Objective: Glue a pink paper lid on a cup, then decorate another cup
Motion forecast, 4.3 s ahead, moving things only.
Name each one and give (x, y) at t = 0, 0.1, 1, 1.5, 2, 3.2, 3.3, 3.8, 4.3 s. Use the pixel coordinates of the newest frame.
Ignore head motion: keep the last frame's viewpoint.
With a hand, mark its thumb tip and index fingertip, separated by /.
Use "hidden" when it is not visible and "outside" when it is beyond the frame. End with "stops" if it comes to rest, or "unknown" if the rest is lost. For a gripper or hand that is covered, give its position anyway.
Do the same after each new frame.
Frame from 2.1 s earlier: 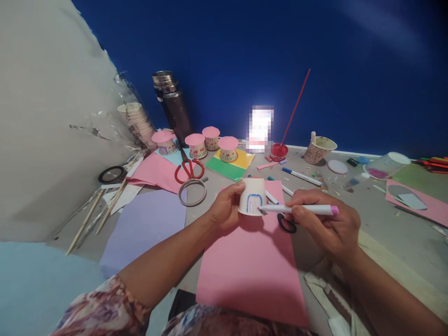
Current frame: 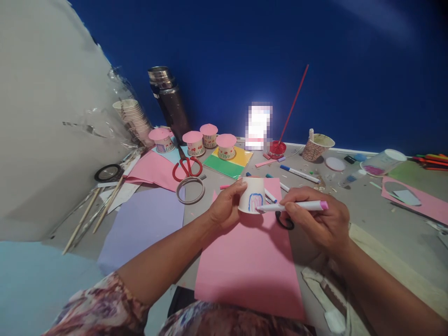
white marker with pink end: (292, 206) (291, 205) (288, 207) (290, 207) (295, 197) (297, 204) (296, 201) (294, 206) (293, 201)

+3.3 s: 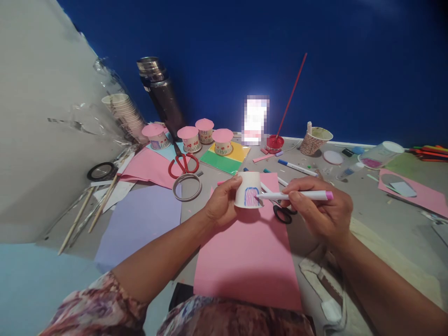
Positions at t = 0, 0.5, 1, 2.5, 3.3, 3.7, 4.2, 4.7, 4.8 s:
white paper cup: (249, 189) (248, 190) (250, 191) (249, 192) (250, 190) (261, 196) (290, 234) stops
white marker with pink end: (294, 196) (292, 201) (290, 196) (291, 198) (289, 200) (308, 171) (300, 172) (294, 173) (291, 175)
pink marker cap: (221, 183) (221, 183) (221, 183) (221, 183) (221, 183) (221, 183) (227, 182) (231, 181) (240, 182)
left hand: (244, 177)/(250, 174) (245, 177)/(250, 174) (249, 181)/(253, 175) (248, 179)/(253, 175) (249, 180)/(253, 176) (252, 194)/(256, 179) (225, 182)/(229, 169) (230, 182)/(233, 185) (240, 184)/(240, 184)
right hand: (288, 192)/(282, 201) (285, 196)/(281, 204) (284, 194)/(280, 199) (285, 192)/(281, 201) (285, 195)/(282, 204) (312, 160)/(307, 170) (302, 161)/(298, 169) (296, 164)/(291, 172) (294, 166)/(287, 173)

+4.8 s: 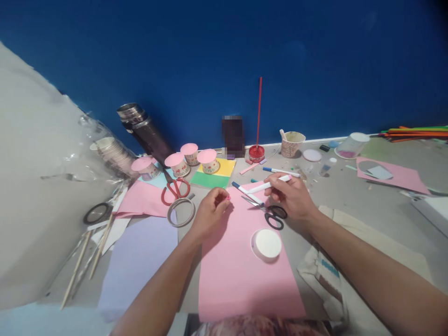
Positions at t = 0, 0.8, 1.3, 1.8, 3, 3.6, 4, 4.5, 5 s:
white paper cup: (267, 245) (267, 245) (267, 245) (271, 247) (232, 198) (232, 205) (232, 205) (235, 204) (234, 210)
white marker with pink end: (270, 185) (260, 197) (271, 178) (273, 179) (261, 200) (308, 145) (279, 171) (281, 182) (268, 207)
pink marker cap: (227, 199) (239, 207) (247, 183) (261, 175) (236, 206) (224, 231) (252, 253) stops
left hand: (228, 200)/(228, 201) (241, 208)/(243, 208) (243, 205)/(239, 191) (278, 271)/(281, 228) (237, 209)/(236, 197) (223, 225)/(224, 237) (229, 214)/(220, 193) (232, 196)/(235, 191) (232, 204)/(238, 194)
right hand: (269, 177)/(267, 183) (254, 194)/(254, 198) (271, 175)/(267, 179) (277, 178)/(271, 176) (259, 197)/(260, 198) (311, 150)/(313, 153) (282, 172)/(283, 171) (280, 176)/(280, 182) (263, 207)/(259, 207)

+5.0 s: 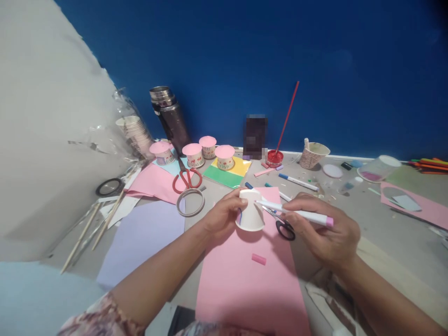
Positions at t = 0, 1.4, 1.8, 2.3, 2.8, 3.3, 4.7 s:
white marker with pink end: (294, 213) (287, 216) (287, 216) (286, 214) (286, 215) (286, 219) (289, 215)
left hand: (250, 203)/(255, 194) (252, 199)/(255, 199) (251, 195)/(258, 199) (251, 196)/(258, 202) (253, 196)/(260, 204) (252, 196)/(257, 201) (253, 196)/(259, 206)
right hand: (287, 212)/(284, 211) (279, 214)/(275, 217) (279, 214)/(274, 217) (279, 214)/(273, 217) (278, 214)/(273, 217) (279, 217)/(274, 223) (280, 214)/(277, 219)

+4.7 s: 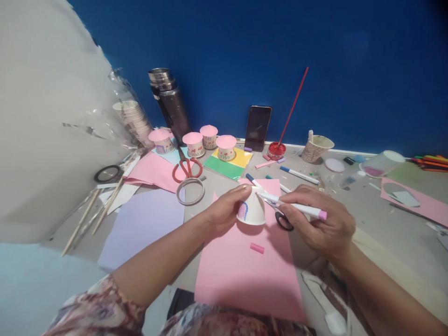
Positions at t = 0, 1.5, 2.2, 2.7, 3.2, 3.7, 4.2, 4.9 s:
white marker with pink end: (291, 204) (297, 205) (298, 207) (296, 211) (289, 214) (295, 211) (295, 211) (299, 209)
left hand: (254, 186)/(260, 197) (249, 186)/(261, 196) (248, 185)/(263, 194) (249, 185)/(261, 191) stops
right hand: (282, 204)/(279, 208) (289, 204)/(285, 207) (289, 205)/(283, 209) (288, 210)/(283, 214) (281, 213)/(277, 216) (287, 209)/(284, 216) (286, 208)/(281, 213) (291, 204)/(286, 213)

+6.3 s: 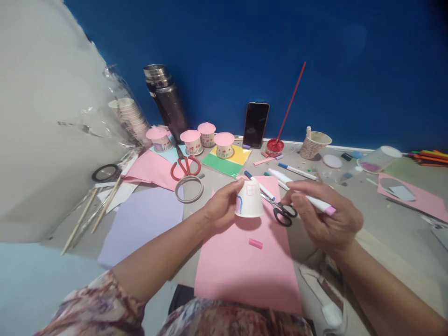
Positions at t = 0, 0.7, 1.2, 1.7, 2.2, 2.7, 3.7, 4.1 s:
white marker with pink end: (302, 191) (288, 201) (292, 201) (293, 200) (294, 199) (295, 200) (294, 204) (292, 206)
right hand: (290, 197)/(283, 191) (283, 202)/(276, 201) (289, 202)/(280, 200) (289, 199)/(280, 199) (291, 200)/(282, 199) (292, 199)/(282, 199) (290, 204)/(281, 205) (288, 205)/(279, 206)

